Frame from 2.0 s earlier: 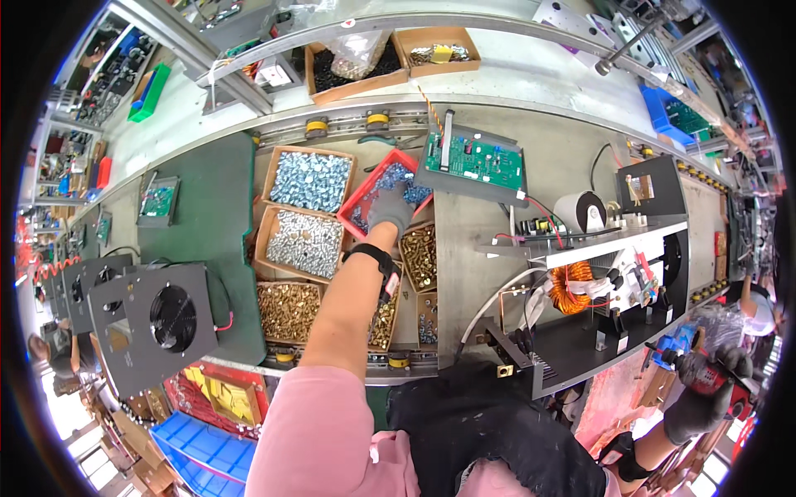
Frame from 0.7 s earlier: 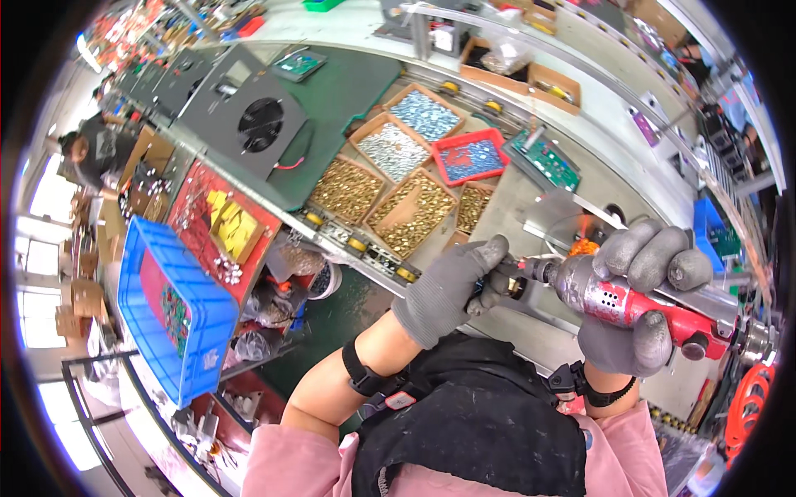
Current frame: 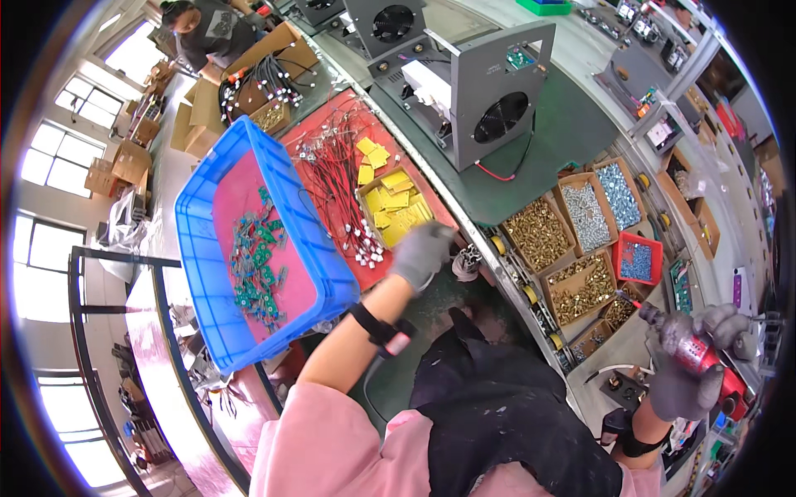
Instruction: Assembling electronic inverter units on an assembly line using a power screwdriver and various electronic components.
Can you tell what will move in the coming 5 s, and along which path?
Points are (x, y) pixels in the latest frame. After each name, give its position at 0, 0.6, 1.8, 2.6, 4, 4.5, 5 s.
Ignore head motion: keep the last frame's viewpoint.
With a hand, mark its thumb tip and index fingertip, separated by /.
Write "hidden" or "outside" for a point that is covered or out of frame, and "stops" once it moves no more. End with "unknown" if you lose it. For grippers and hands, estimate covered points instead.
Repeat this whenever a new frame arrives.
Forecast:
red pneumatic screwdriver: (696, 354) (700, 369) (693, 438) hidden (723, 444) hidden hidden
small yellow plate: hidden hidden hidden (687, 442) (688, 431) (700, 439) (701, 432)
left hand: (451, 232)/(450, 233) (406, 195)/(399, 188) (366, 169)/(359, 168) (698, 434)/(697, 427) (683, 434)/(688, 420) (704, 437)/(699, 436) (705, 431)/(694, 437)
right hand: (714, 378)/(731, 340) (714, 386)/(730, 356) (704, 448)/(713, 430) unknown

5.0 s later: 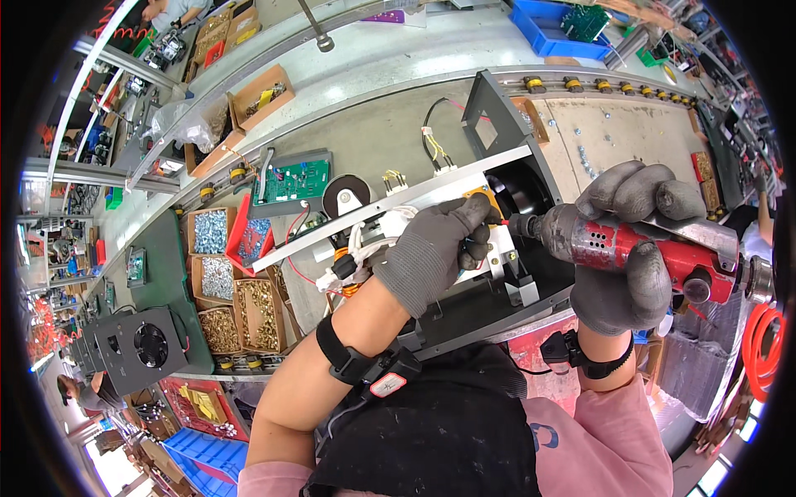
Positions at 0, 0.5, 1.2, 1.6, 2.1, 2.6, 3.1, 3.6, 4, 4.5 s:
red pneumatic screwdriver: (622, 246) (616, 244) (572, 252) (552, 212) (550, 214) (566, 254) (543, 158) (516, 144) (531, 161) (562, 258)
left hand: (482, 197)/(491, 219) (484, 189)/(502, 224) (478, 326)/(467, 324) (474, 323)/(469, 318) (453, 246)/(463, 245) (450, 205)/(469, 237) (455, 246)/(475, 260) (461, 256)/(474, 259) (433, 230)/(448, 228) (438, 219)/(454, 250)
right hand: (643, 266)/(666, 188) (642, 269)/(657, 183) (534, 241)/(562, 208) (500, 203)/(517, 181) (497, 213)/(512, 188) (587, 289)/(603, 191) (495, 151)/(512, 106) (467, 143)/(477, 122) (502, 150)/(505, 112) (616, 281)/(606, 185)

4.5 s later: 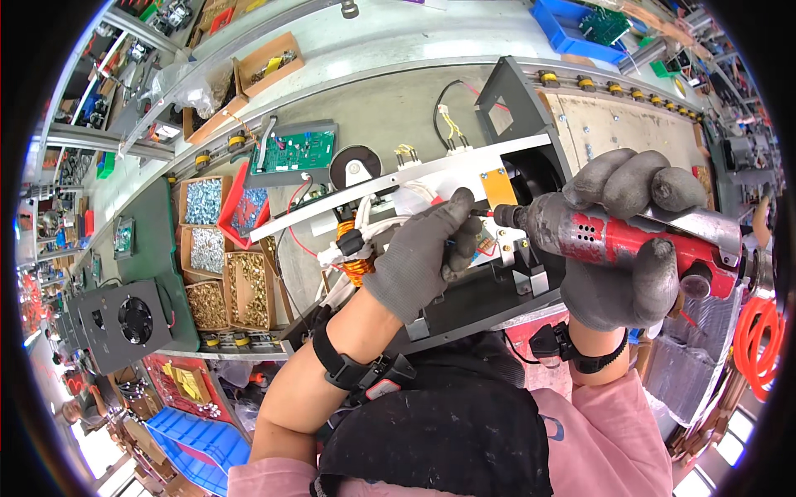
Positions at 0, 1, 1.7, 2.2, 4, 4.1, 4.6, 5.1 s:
red pneumatic screwdriver: (616, 237) (599, 187) (599, 171) (578, 134) (602, 227) (655, 263) (600, 356) (562, 354)
inverter chassis with copper coil: (423, 242) (423, 242) (423, 242) (423, 242) (427, 241) (429, 236) (429, 232) (438, 233)
left hand: (460, 195)/(472, 230) (470, 193)/(477, 236) (453, 213)/(466, 261) (450, 202)/(465, 247) (400, 281)/(420, 281) (363, 303)/(386, 289) (219, 217)/(216, 211) (355, 237)/(343, 180)
right hand: (664, 263)/(658, 174) (554, 174)/(573, 154) (573, 166)/(581, 125) (558, 134)/(569, 96) (605, 225)/(613, 186) (694, 268)/(697, 225) (606, 335)/(611, 335) (552, 355)/(570, 354)

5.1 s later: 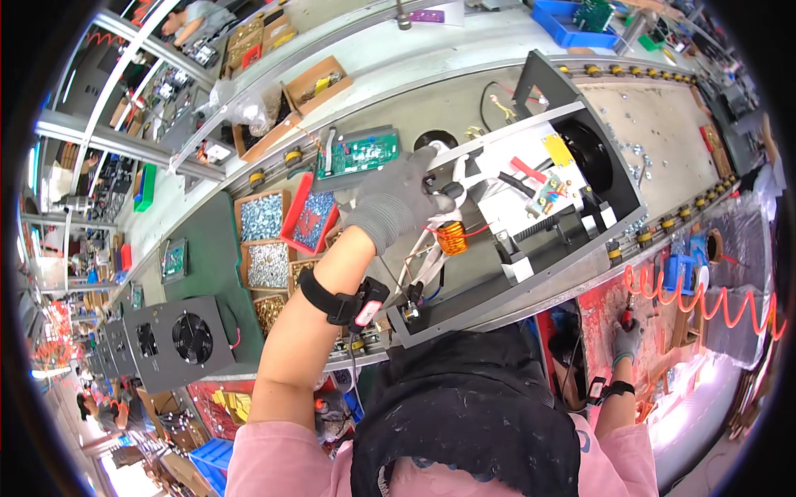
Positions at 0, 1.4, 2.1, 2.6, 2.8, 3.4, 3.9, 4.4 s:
red pneumatic screwdriver: (627, 321) (616, 335) stops
inverter chassis with copper coil: (504, 211) (567, 191) (702, 147) stops
gray pallet board: (454, 137) (491, 163) (660, 151) stops
inverter chassis with silver coil: (178, 340) (178, 340) hidden hidden hidden (365, 285) (378, 310) (329, 311)
green pallet board: (211, 273) (211, 273) (217, 256) (221, 245) (247, 231) (395, 195) (382, 198) (346, 193)
long red-handled tool: hidden hidden hidden hidden hidden hidden (706, 373) (296, 343)
left hand: (446, 204)/(427, 157) (526, 187)/(539, 145) (275, 336)/(261, 340) (287, 333)/(283, 340) (317, 320)/(307, 333) (461, 307)/(435, 297) (479, 380)/(486, 355) (297, 322)/(280, 305)
right hand: (618, 325)/(634, 321) (466, 298)/(462, 284) (547, 301)/(550, 279) (684, 328)/(694, 323) (707, 285)/(716, 280) (714, 260)/(723, 261) (716, 375)/(725, 374) (284, 345)/(289, 309)

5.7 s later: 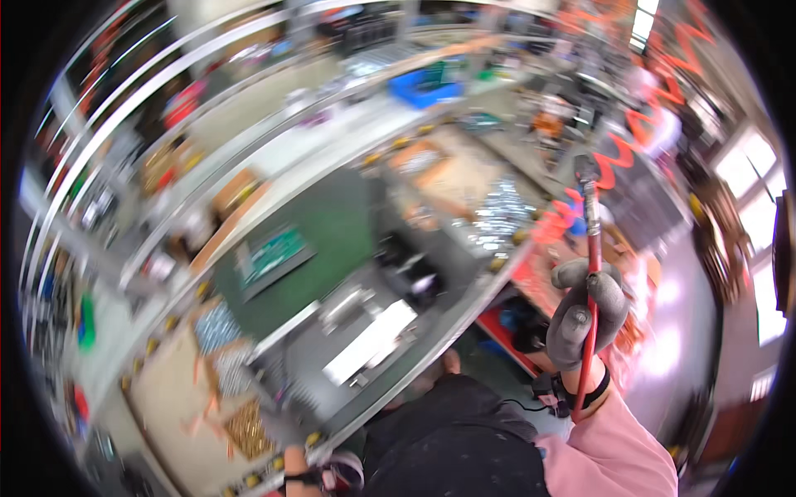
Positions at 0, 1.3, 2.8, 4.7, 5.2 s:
inverter chassis with silver coil: (361, 323) (307, 299) (373, 310) (381, 325) (381, 325)
green pallet board: (323, 242) (341, 257) stops
long red-handled tool: (592, 273) (621, 173) hidden hidden hidden
copper busbar strip: hidden hidden hidden (238, 450) (260, 397)
left hand: (291, 404)/(261, 404) (324, 401)/(292, 399) (294, 392)/(281, 397) (279, 444)/(275, 441) (272, 389)/(275, 390)
right hand: (572, 314)/(585, 277) (620, 175)/(619, 169) (526, 208)/(504, 203) (427, 208)/(428, 205) (424, 204)/(427, 200)

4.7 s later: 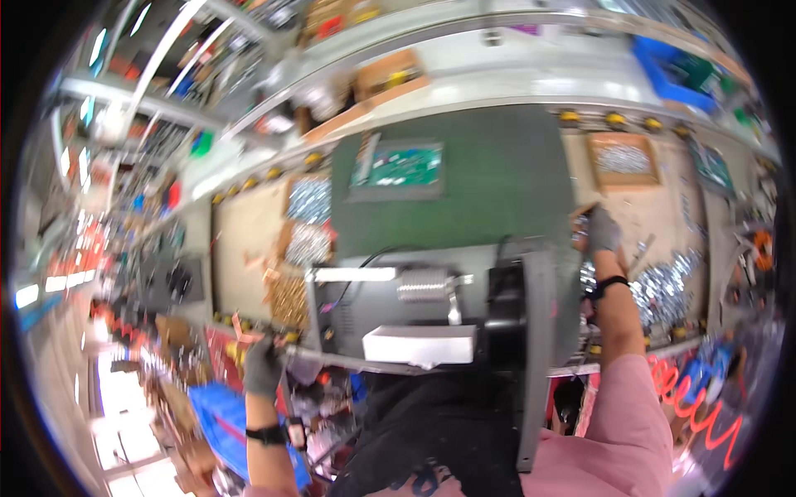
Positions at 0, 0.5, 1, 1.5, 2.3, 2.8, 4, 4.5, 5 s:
inverter chassis with silver coil: (435, 311) (435, 311) (435, 311) (435, 311) (435, 311) (424, 311) (491, 315) (516, 307) (506, 300)
copper busbar strip: (245, 333) (288, 304) (310, 250) (324, 260) (325, 260) (336, 255) (441, 263) (471, 269) (473, 268)
left hand: (278, 345)/(278, 340) (301, 304)/(305, 303) (319, 269)/(320, 264) (330, 281)/(323, 256) (321, 276)/(330, 270) (327, 271)/(335, 262) (424, 279)/(428, 264) (453, 282)/(455, 269) (455, 282)/(457, 268)
right hand: (592, 219)/(596, 215) (593, 211)/(599, 208) (612, 352)/(612, 345) (335, 364)/(337, 351) (336, 279)/(334, 276) (342, 275)/(347, 276) (379, 321)/(386, 317) (405, 267)/(403, 255) (410, 267)/(408, 258)

